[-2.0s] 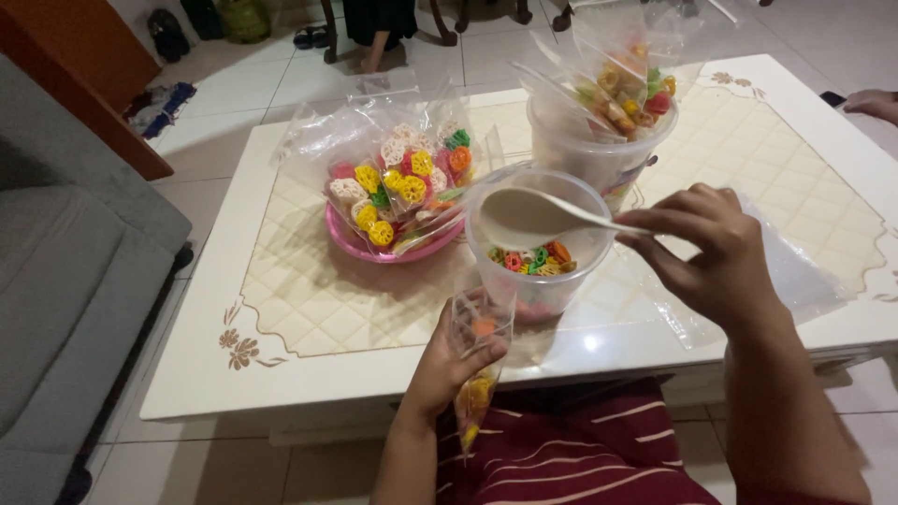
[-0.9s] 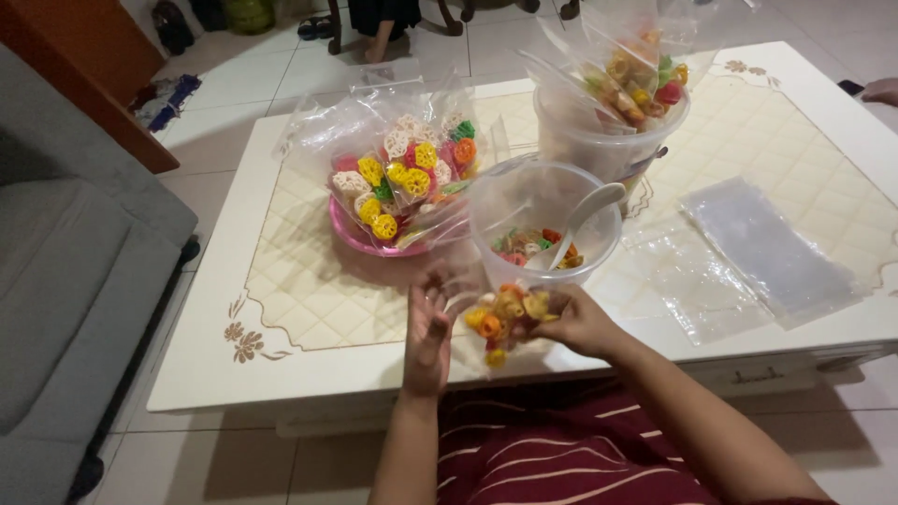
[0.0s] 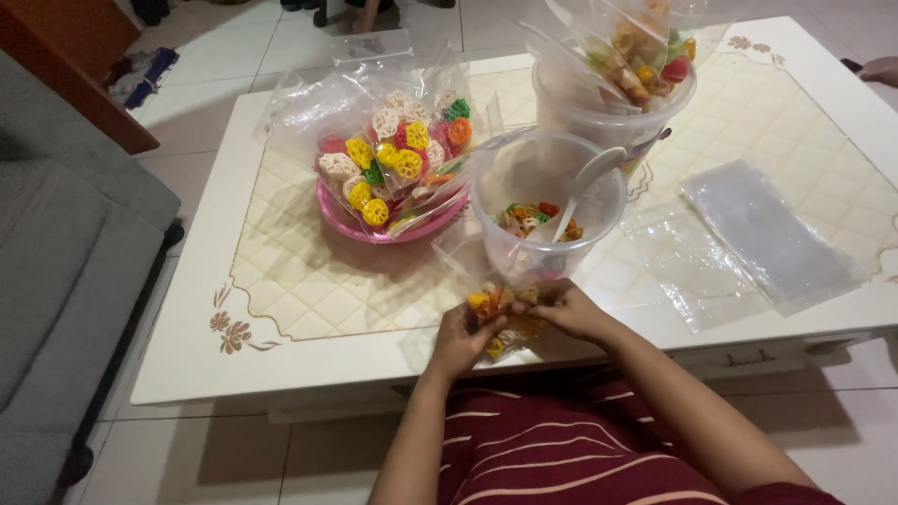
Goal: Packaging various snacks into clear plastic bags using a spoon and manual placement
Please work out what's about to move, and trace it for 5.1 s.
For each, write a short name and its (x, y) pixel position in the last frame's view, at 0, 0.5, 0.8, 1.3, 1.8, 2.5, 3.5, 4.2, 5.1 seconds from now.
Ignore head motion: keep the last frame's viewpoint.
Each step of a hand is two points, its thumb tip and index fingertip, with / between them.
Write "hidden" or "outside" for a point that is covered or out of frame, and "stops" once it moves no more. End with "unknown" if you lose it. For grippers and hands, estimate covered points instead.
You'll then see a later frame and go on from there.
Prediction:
clear zip bag full of colorful snacks: (502, 306) (506, 321) (508, 330) (510, 340) (512, 344) (516, 353) (523, 374) stops
left hand: (511, 321)/(506, 308) (510, 329)/(508, 336) (509, 330)/(502, 320) (515, 329)/(504, 325) (516, 330)/(506, 322) (482, 288)/(496, 290) (523, 316)/(516, 314) (525, 321)/(520, 320) (517, 318)/(514, 320)
right hand: (518, 313)/(516, 311) (519, 339)/(538, 346) (515, 339)/(533, 347) (507, 341)/(550, 349) (514, 337)/(555, 346) (510, 339)/(538, 348) (522, 318)/(520, 311) stops

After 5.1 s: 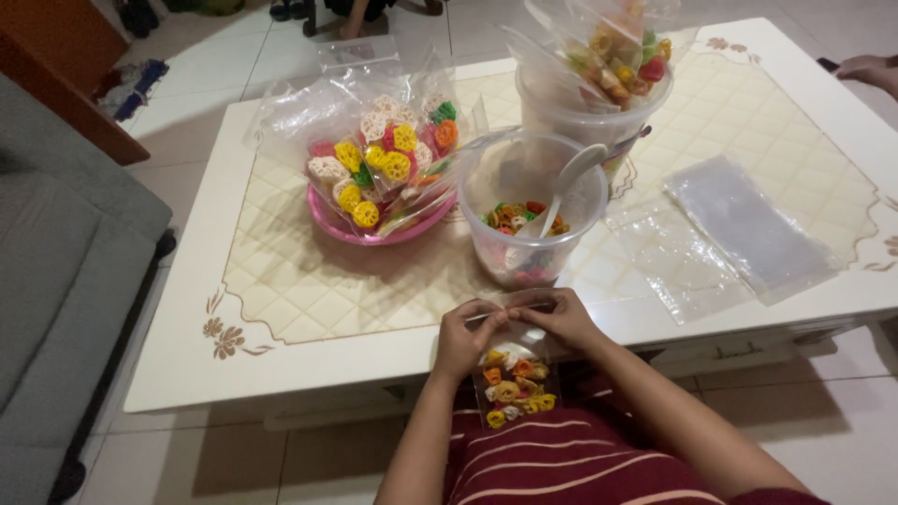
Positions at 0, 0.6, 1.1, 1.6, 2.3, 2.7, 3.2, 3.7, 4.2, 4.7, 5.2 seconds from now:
clear zip bag full of colorful snacks: (514, 370) (514, 362) (501, 362) (717, 17) (639, 14) (643, 22) stops
clear plastic zip bag: hidden hidden hidden hidden hidden hidden (741, 210) (743, 220) (607, 343) (549, 328) (540, 332)
left hand: (508, 312)/(505, 314) (490, 305)/(492, 317) (451, 294)/(461, 305) (445, 291)/(469, 299) (458, 292)/(479, 304) (466, 295)/(480, 303) (471, 299)/(479, 307) (472, 301)/(480, 309) (535, 331)/(553, 302) (540, 324)/(515, 328) (573, 403)/(536, 286)
right hand: (507, 316)/(507, 305) (521, 309)/(516, 309) (515, 381)/(493, 349) (786, 17)/outside (644, 43)/outside (629, 257)/(649, 232) (706, 215)/(730, 195) (725, 231)/(718, 227) (635, 328)/(620, 330) (538, 323)/(545, 286) (551, 308)/(526, 295)

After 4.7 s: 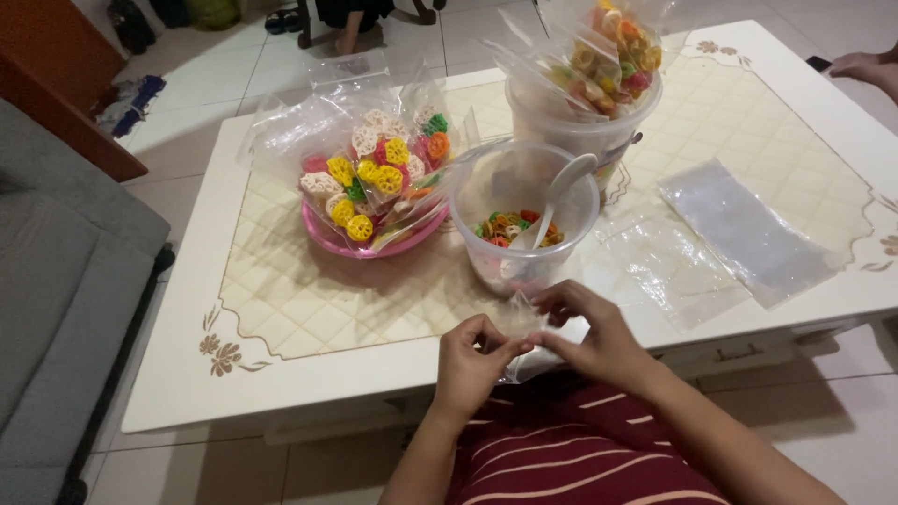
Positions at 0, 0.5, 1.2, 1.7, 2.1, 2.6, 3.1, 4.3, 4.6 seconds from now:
white plastic spoon: (547, 209) (547, 209) (547, 209) (547, 209) (547, 209) (547, 209) (547, 209) (538, 268) (532, 262)
clear plastic zip bag: (537, 344) (526, 350) (517, 346) (532, 344) (537, 351) (525, 349) (527, 357) (459, 346) (462, 348)
clear plastic tub of loose snacks: (522, 216) (522, 216) (522, 216) (522, 216) (522, 216) (522, 216) (522, 216) (531, 257) (524, 256)
left hand: (529, 339)/(505, 344) (560, 421)/(519, 306) (553, 365)/(516, 319) (545, 378)/(544, 330) (571, 395)/(541, 325) (537, 360)/(517, 326) (552, 380)/(535, 328) (498, 374)/(447, 308) (501, 378)/(450, 311)
right hand: (526, 340)/(533, 303) (538, 326)/(513, 311) (531, 339)/(535, 296) (532, 338)/(521, 333) (523, 378)/(508, 318) (533, 371)/(534, 359) (528, 398)/(519, 344) (577, 232)/(562, 250) (550, 229)/(545, 243)

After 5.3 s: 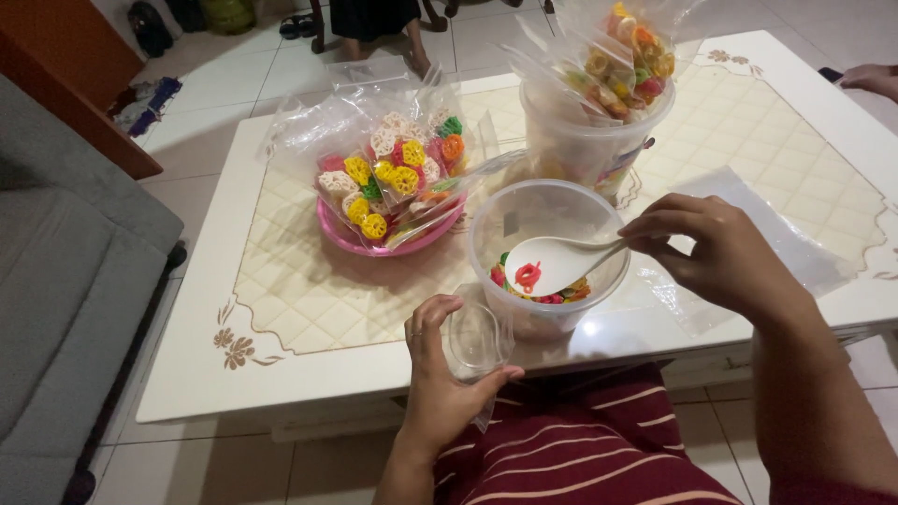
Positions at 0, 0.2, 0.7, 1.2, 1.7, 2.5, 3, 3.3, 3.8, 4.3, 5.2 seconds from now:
white plastic spoon: (558, 261) (559, 248) (551, 267) (545, 255) (532, 236) (532, 261) (551, 240) (539, 265) (538, 257) (528, 240) (557, 265)
clear plastic zip bag: (477, 348) (479, 348) (475, 349) (472, 349) (476, 348) (468, 351) (471, 350) (475, 351) (476, 352) (480, 342) (443, 342)
left hand: (519, 371)/(462, 305) (522, 368)/(464, 304) (517, 368)/(458, 305) (515, 369)/(456, 305) (517, 366)/(456, 303) (510, 367)/(452, 305) (517, 365)/(456, 302) (519, 356)/(456, 293) (523, 356)/(460, 292) (521, 354)/(460, 289) (354, 337)/(358, 279)
right hand: (630, 247)/(621, 239) (642, 238)/(631, 229) (598, 242)/(571, 257) (609, 239)/(600, 230) (615, 237)/(612, 234) (571, 245)/(563, 240) (622, 237)/(615, 226) (621, 258)/(614, 240) (620, 241)/(618, 239) (614, 228)/(616, 232) (536, 367)/(539, 351)

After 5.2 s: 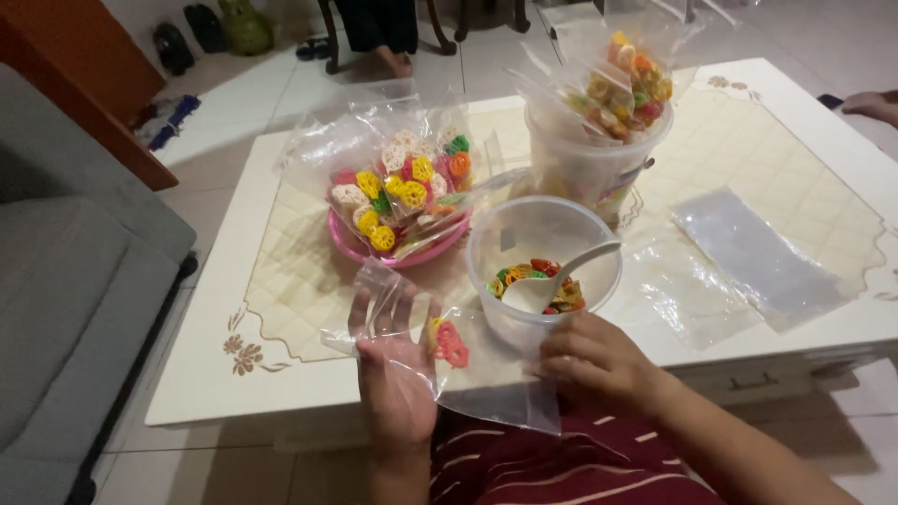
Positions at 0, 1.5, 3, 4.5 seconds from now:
white plastic spoon: (556, 278) (556, 278) (564, 256) (530, 244)
clear plastic zip bag: (446, 351) (481, 372) (479, 362) (467, 358)
left hand: (362, 343)/(367, 288) (466, 371)/(430, 303) (498, 368)/(458, 301) (502, 348)/(446, 298)
right hand: (536, 378)/(539, 362) (582, 332)/(608, 254) (599, 230)/(586, 234) (608, 266)/(603, 266)

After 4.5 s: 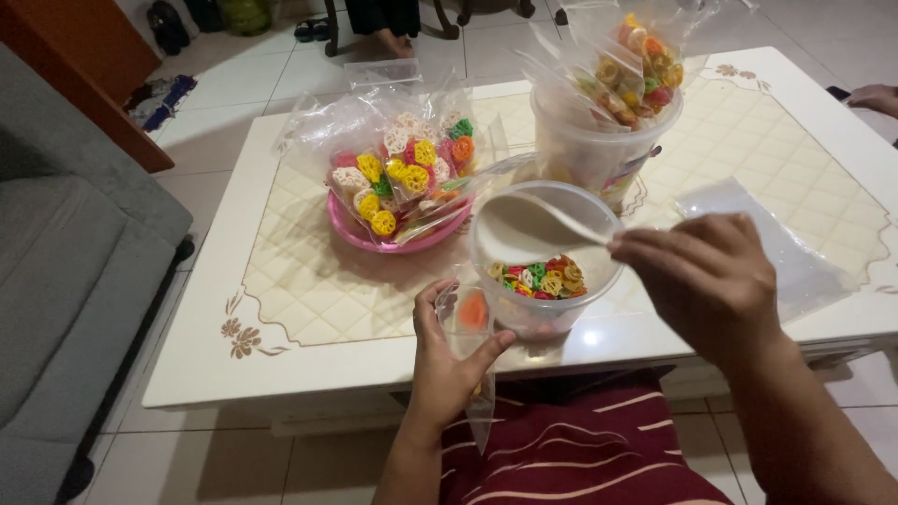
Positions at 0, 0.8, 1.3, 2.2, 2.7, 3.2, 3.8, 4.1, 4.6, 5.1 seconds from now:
white plastic spoon: (540, 229) (541, 262) (543, 222) (534, 273) (550, 250) (530, 268) (525, 267) (553, 237) (537, 266) (535, 269)
left hand: (508, 335)/(452, 283) (501, 339)/(449, 286) (509, 343)/(454, 287) (503, 343)/(451, 289) (505, 343)/(450, 289) (517, 354)/(457, 290) (516, 357)/(458, 289) (508, 351)/(448, 288) stops
right hand: (621, 252)/(617, 252) (600, 250)/(597, 238) (618, 225)/(615, 237) (578, 258)/(572, 247) (623, 232)/(621, 223) (611, 245)/(614, 239) (602, 257)/(606, 263) (592, 232)/(584, 226) (561, 252)/(560, 249) (569, 255)/(567, 245)

